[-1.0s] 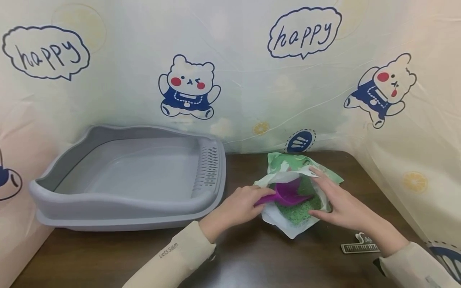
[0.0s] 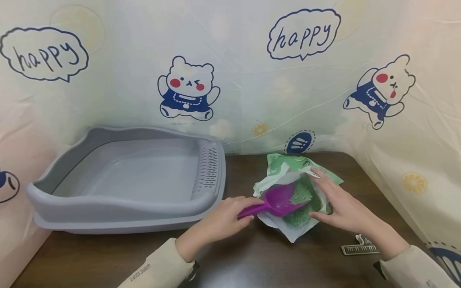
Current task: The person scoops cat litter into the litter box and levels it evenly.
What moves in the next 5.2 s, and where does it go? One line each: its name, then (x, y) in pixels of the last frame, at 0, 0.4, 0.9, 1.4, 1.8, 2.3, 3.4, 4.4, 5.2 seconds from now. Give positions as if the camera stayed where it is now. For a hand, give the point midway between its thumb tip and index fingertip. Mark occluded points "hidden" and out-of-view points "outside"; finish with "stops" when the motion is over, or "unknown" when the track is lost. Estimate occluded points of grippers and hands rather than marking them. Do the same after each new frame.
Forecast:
purple plastic litter scoop: (276, 202) (276, 201) (273, 201) (270, 201) (267, 200) (259, 194) (214, 176) (166, 161) (143, 159)
left hand: (252, 211) (252, 211) (247, 211) (243, 214) (239, 213) (229, 208) (184, 196) (138, 179) (115, 173)

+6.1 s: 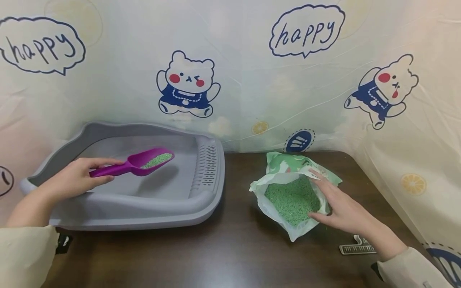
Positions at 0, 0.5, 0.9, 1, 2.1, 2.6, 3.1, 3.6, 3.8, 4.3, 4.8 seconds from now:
purple plastic litter scoop: (139, 163) (143, 169) (141, 171) (140, 170) (136, 167) (140, 163) (146, 165) (154, 161) (160, 163) (178, 161) (202, 172)
left hand: (111, 173) (117, 174) (117, 173) (116, 173) (110, 167) (112, 167) (113, 171) (118, 171) (122, 173) (140, 175) (164, 184)

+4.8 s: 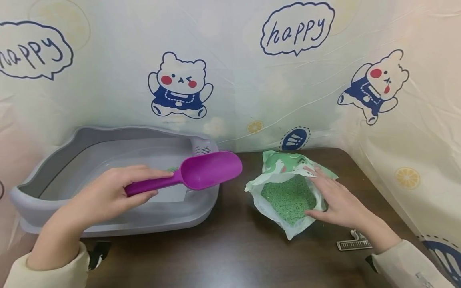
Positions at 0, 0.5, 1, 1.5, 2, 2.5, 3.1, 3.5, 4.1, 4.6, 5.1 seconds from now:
purple plastic litter scoop: (195, 174) (216, 179) (236, 190) (258, 202) (266, 204) (265, 203) (265, 202) (266, 200) (271, 196) (277, 195) (280, 194)
left hand: (157, 188) (177, 192) (198, 200) (222, 207) (237, 206) (238, 205) (240, 204) (243, 203) (250, 201) (258, 199) (262, 198)

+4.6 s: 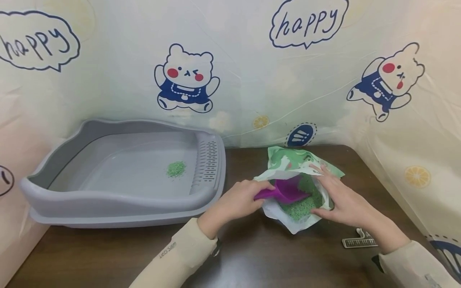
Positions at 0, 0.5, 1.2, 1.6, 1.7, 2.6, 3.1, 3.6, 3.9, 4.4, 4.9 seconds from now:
purple plastic litter scoop: (283, 192) (286, 191) (283, 193) (279, 195) (278, 196) (275, 195) (275, 193) (270, 187) (259, 183) (245, 178) (227, 177)
left hand: (264, 195) (268, 195) (264, 197) (260, 200) (258, 201) (247, 202) (243, 202) (236, 198) (225, 196) (211, 193) (194, 194)

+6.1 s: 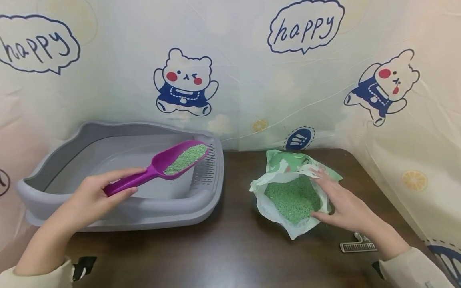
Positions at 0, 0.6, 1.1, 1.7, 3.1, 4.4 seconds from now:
purple plastic litter scoop: (168, 164) (154, 164) (147, 161) (144, 157) (143, 164) (135, 165)
left hand: (134, 183) (122, 182) (115, 176) (113, 170) (116, 171) (108, 168)

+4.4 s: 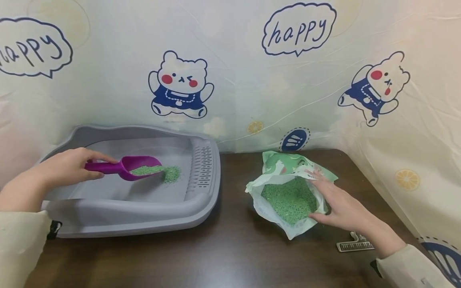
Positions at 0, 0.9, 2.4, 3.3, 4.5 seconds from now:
purple plastic litter scoop: (130, 168) (124, 172) (143, 155) (184, 158) (244, 189)
left hand: (103, 172) (97, 172) (108, 165) (145, 176) (209, 202)

